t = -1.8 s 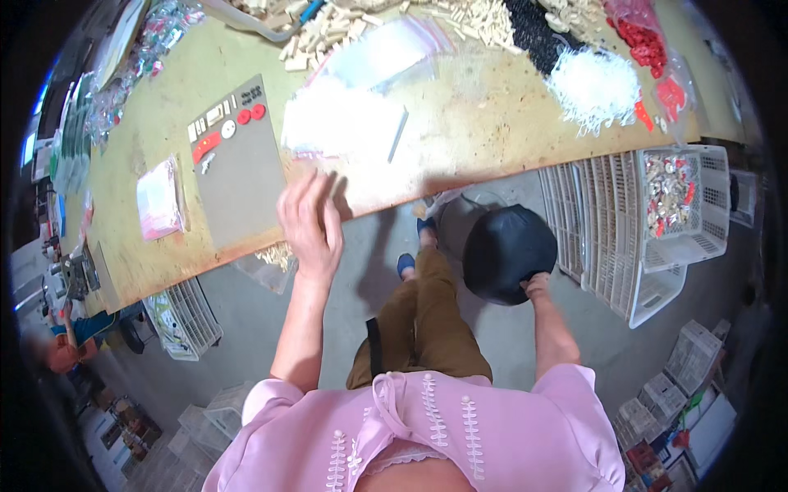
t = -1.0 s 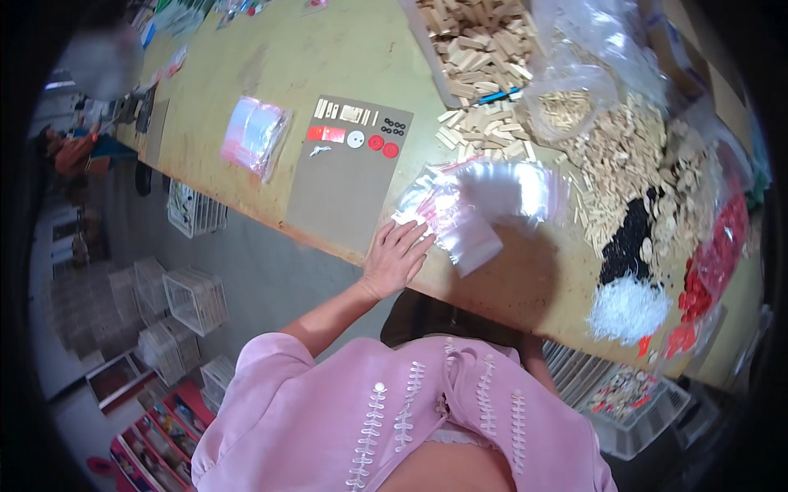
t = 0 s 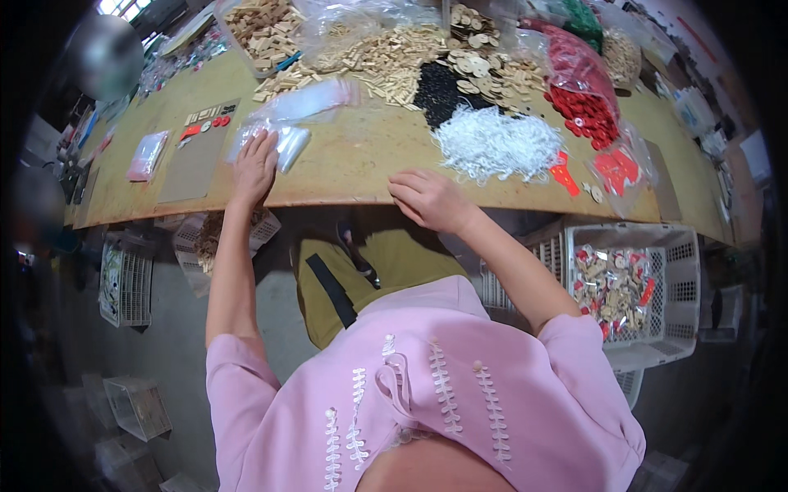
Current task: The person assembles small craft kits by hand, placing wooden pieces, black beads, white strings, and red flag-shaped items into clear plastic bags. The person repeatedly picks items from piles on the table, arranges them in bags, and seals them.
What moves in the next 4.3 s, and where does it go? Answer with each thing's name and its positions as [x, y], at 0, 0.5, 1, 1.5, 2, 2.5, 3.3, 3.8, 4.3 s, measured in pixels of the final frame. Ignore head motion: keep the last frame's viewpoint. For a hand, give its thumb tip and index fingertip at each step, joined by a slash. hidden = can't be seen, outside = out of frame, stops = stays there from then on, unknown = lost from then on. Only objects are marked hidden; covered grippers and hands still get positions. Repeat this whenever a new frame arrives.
small clear zip bag: hidden hidden hidden hidden [284, 164] [405, 197] [423, 280] [422, 237] [420, 225]
left hand: [273, 152]/[272, 134] [277, 147]/[269, 150] [257, 153]/[248, 153] [280, 169]/[281, 161] [292, 178]/[286, 184] [387, 209]/[401, 181] [421, 288]/[424, 266] [407, 236]/[403, 234] [412, 245]/[406, 238]
right hand: [401, 200]/[397, 190] [409, 192]/[403, 182] [410, 204]/[400, 191] [406, 205]/[398, 188] [405, 206]/[397, 192] [405, 202]/[402, 211] [430, 273]/[428, 280] [417, 240]/[418, 247] [430, 214]/[427, 236]

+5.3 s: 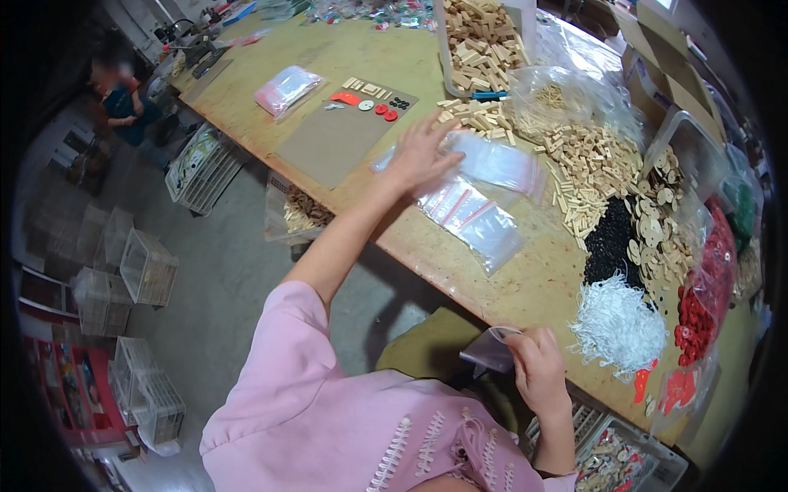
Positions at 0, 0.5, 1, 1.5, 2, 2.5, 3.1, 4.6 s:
small clear zip bag: [490, 349] [507, 320] [515, 334] [505, 333] [494, 324] [494, 306] [505, 320] [522, 312]
flat wooden blocks: hidden hidden hidden [466, 132] [477, 175] [510, 283] [506, 297] [514, 327]
left hand: [460, 157]/[458, 123] [449, 165]/[453, 145] [469, 129]/[468, 123] [473, 137]/[473, 130] [467, 173]/[470, 164] [494, 285]/[502, 275] [511, 307]/[514, 297] [507, 185]/[515, 182]
right hand: [513, 349]/[510, 340] [523, 331]/[519, 327] [528, 340]/[533, 333] [524, 341]/[525, 333] [514, 329]/[515, 321] [502, 310]/[502, 299] [510, 327]/[510, 314] [546, 319]/[543, 310]

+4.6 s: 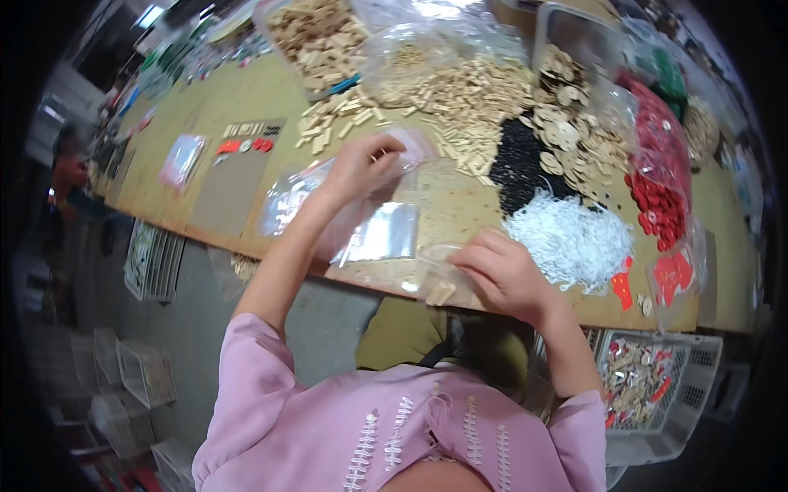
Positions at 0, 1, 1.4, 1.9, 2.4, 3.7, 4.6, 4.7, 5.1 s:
small clear zip bag: [441, 276] [481, 222] [476, 225] [464, 238] [466, 240] [473, 222] [473, 233] stops
flat wooden blocks: [440, 293] [481, 235] [473, 241] [464, 249] [470, 252] [474, 242] hidden hidden hidden
small wooden pieces: hidden [438, 100] [488, 191] hidden hidden hidden hidden hidden hidden
left hand: [393, 159]/[400, 152] [444, 107]/[440, 103] [487, 202]/[485, 184] [443, 151]/[443, 147] [448, 137]/[444, 129] [481, 186]/[479, 184] [517, 160]/[525, 141] [517, 164]/[524, 149] [531, 154]/[528, 155]
right hand: [470, 272]/[462, 265] [492, 222]/[492, 212] [495, 222]/[489, 212] [489, 234]/[484, 228] [483, 240]/[480, 235] [492, 220]/[490, 213] [485, 235]/[483, 226] [483, 236]/[482, 226] [498, 231]/[495, 225]

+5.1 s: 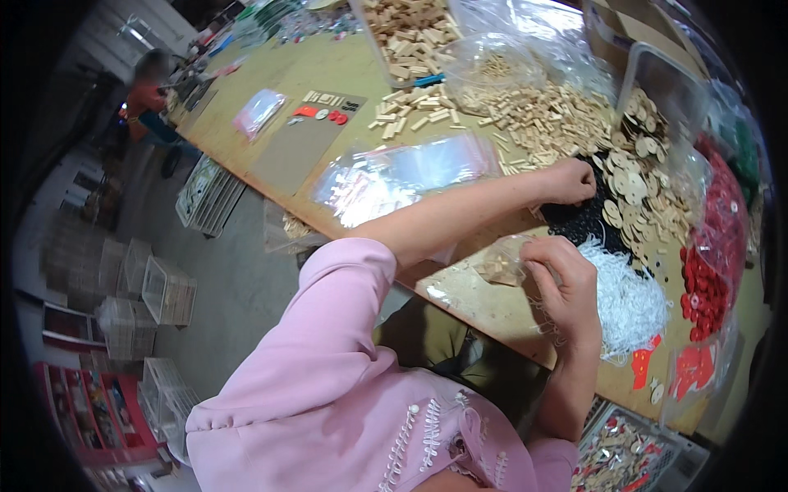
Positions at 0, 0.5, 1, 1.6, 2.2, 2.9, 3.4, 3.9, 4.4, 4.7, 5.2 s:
small clear zip bag: [502, 261] [506, 259] [501, 259] [500, 260] [516, 249] [513, 247] [499, 282] [481, 322] [501, 324] [510, 337] [567, 345]
handful of black beads: hidden [575, 183] [554, 184] [554, 191] [546, 176] [509, 192] [492, 257] [469, 328] [483, 342] [493, 348] hidden
left hand: [592, 193]/[589, 193] [587, 171]/[580, 179] [545, 149]/[580, 176] [549, 173]/[581, 183] [540, 151]/[570, 165] [490, 153]/[523, 166] [451, 179]/[506, 196] [453, 227]/[498, 230] [480, 338]/[505, 322] [490, 337]/[507, 332] [615, 187]/[619, 168]
right hand: [533, 261]/[531, 255] [534, 261]/[532, 254] [518, 262]/[517, 254] [517, 266]/[516, 258] [530, 256]/[531, 247] [519, 250]/[522, 236] [480, 274]/[485, 259] [521, 317]/[518, 310] [537, 308]/[536, 301] [543, 336]/[545, 330] [586, 350]/[588, 346]

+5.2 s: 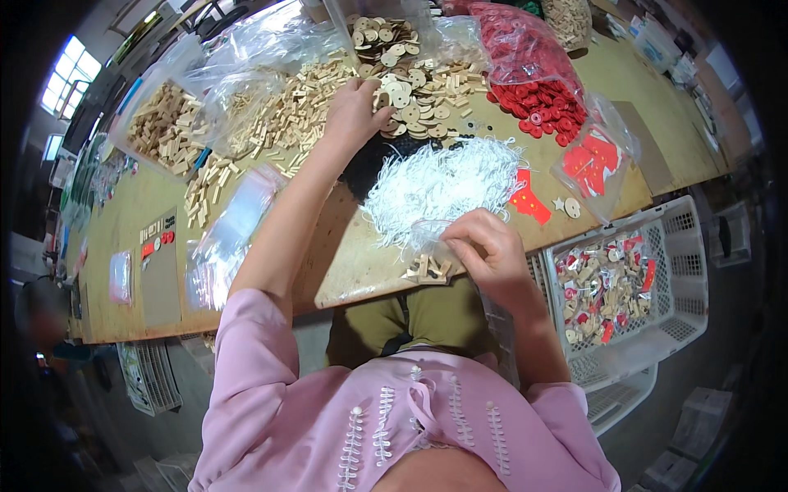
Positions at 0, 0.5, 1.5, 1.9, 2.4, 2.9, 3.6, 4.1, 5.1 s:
small clear zip bag: [431, 252] [442, 258] [437, 252] [477, 247] [487, 240] [490, 244] [487, 248] [486, 251] [480, 250]
round wooden disc: hidden [406, 91] [445, 242] hidden hidden hidden hidden hidden hidden
short wooden sticks: hidden hidden hidden hidden hidden hidden hidden [474, 98] [472, 116]
left hand: [387, 108]/[379, 91] [405, 114]/[398, 108] [461, 222]/[460, 213] [440, 97]/[455, 88] [457, 101]/[461, 92] [479, 115]/[473, 108] [468, 118]/[469, 109] [473, 109]/[474, 104] [479, 126]/[477, 126]
right hand: [453, 241]/[450, 237] [471, 236]/[466, 234] [465, 251]/[459, 244] [497, 259]/[498, 249] [513, 251]/[514, 242] [514, 255]/[516, 247] [512, 259]/[513, 251] [511, 260]/[510, 250] [506, 258]/[505, 246]

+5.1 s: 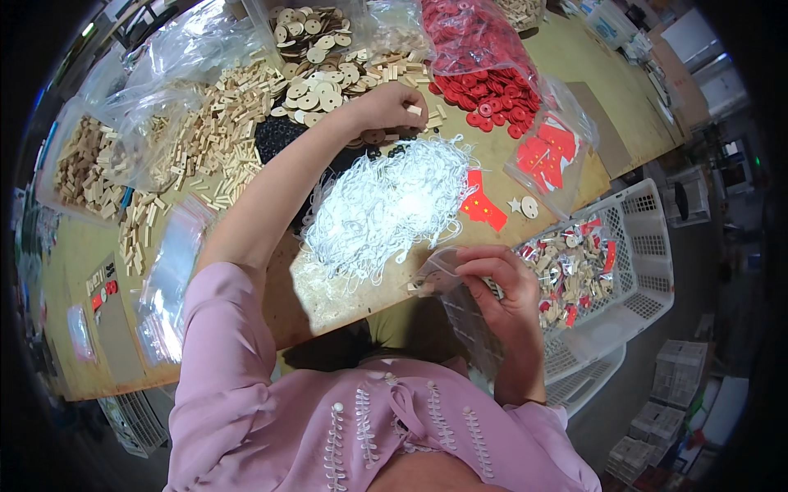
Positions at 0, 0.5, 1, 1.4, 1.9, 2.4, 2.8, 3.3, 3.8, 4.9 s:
small clear zip bag: [435, 273] [446, 258] [430, 251] [432, 247] [436, 252] [441, 253] [441, 244] [407, 260] [432, 256] [402, 266]
short wooden sticks: [414, 111] [422, 106] [446, 221] [440, 156] [434, 115] [438, 109] [454, 222] [423, 211] [434, 255] hidden
left hand: [422, 122]/[419, 121] [438, 121]/[434, 119] [438, 234]/[451, 212] [420, 107]/[413, 98] [438, 124]/[426, 114] [436, 109]/[435, 100] [455, 216]/[464, 203] [426, 121]/[486, 176] [458, 130]/[462, 123] [440, 228]/[432, 206]
right hand: [464, 278]/[463, 268] [472, 267]/[472, 259] [451, 261]/[447, 252] [449, 265]/[448, 257] [457, 271]/[458, 261] [463, 266]/[465, 256] [469, 254]/[466, 247] [429, 266]/[423, 260] [448, 273]/[443, 269] [438, 273]/[437, 267]

